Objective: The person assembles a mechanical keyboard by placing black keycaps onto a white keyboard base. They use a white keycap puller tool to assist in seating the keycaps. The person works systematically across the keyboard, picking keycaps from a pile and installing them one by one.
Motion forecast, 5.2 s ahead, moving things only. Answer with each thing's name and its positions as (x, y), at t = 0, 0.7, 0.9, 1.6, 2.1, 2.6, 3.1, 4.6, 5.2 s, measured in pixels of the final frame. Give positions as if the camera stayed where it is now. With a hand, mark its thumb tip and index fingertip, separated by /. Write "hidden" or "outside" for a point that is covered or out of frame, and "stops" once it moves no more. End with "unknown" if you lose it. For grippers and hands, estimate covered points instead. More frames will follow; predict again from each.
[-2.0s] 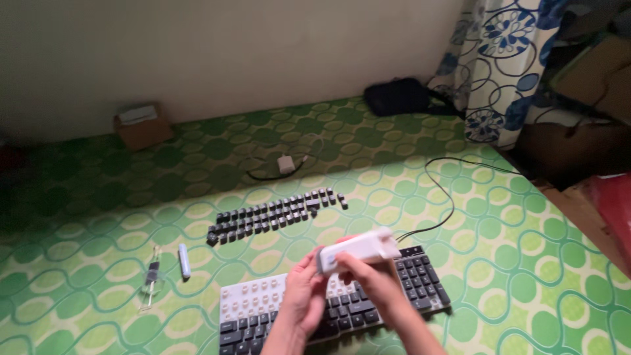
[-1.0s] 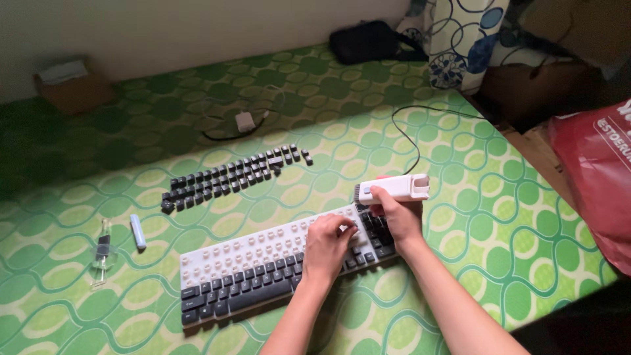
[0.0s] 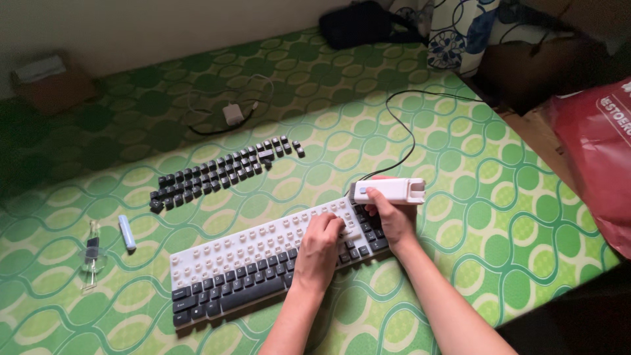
white keyboard cleaning brush tool: (387, 191) (388, 195) (389, 195) (388, 197) (391, 199) (386, 195) (311, 232) (401, 195) (398, 199)
black keycap: (301, 153) (301, 153) (301, 153) (301, 153) (309, 165) (319, 179) (276, 217) hidden hidden
left hand: (335, 236)/(341, 224) (340, 235)/(345, 228) (337, 235)/(342, 228) (334, 234)/(342, 230) (297, 159)/(299, 154) (319, 187)/(314, 169) (271, 225)/(274, 210) (348, 228)/(352, 225) (340, 232)/(346, 228)
right hand: (369, 191)/(374, 181) (369, 194)/(374, 183) (368, 194)/(373, 183) (368, 196)/(373, 185) (371, 197)/(375, 187) (365, 195)/(371, 182) (294, 242)/(292, 230) (381, 193)/(389, 182) (380, 195)/(387, 185)

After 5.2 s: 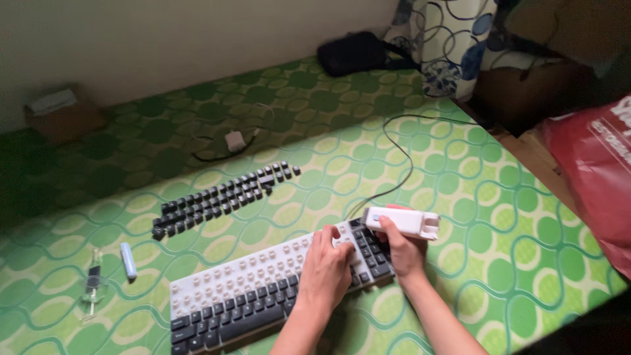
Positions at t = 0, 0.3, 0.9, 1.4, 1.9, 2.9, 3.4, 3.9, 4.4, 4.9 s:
white keyboard cleaning brush tool: (400, 222) (404, 221) (406, 223) (357, 243) (329, 265) (354, 274) (404, 225) stops
black keycap: (297, 171) (297, 171) (304, 204) (312, 240) (295, 250) (318, 242) (347, 239) stops
black keycap: (288, 174) (288, 174) (288, 174) (288, 174) (288, 174) (288, 174) (288, 174) (288, 174) (288, 174) (301, 189)
left hand: (344, 257)/(350, 252) (298, 184)/(296, 178) (309, 166)/(312, 165) (305, 245)/(309, 233) (286, 253)/(292, 240) (309, 249)/(312, 238) (350, 239)/(350, 237) (352, 241)/(351, 240) (328, 231)/(332, 230) (288, 174)/(290, 172)
right hand: (382, 219)/(388, 208) (385, 217)/(390, 207) (389, 218)/(392, 208) (340, 243)/(339, 233) (315, 274)/(316, 254) (339, 278)/(334, 264) (386, 219)/(388, 213) stops

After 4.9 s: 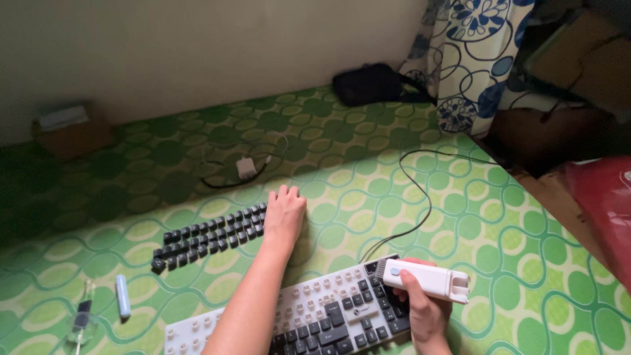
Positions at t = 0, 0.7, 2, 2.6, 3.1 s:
white keyboard cleaning brush tool: (423, 279) (410, 278) (414, 271) (407, 276) (408, 278)
black keycap: (311, 230) (336, 264) (335, 284) hidden hidden
left hand: (295, 209)/(298, 208) (333, 268)/(335, 257) (335, 288)/(334, 277) (350, 290)/(350, 287) (350, 294)/(350, 289)
right hand: (405, 272)/(404, 264) (387, 272)/(390, 261) (397, 268)/(395, 256) (389, 272)/(391, 262) (389, 273)/(392, 262)

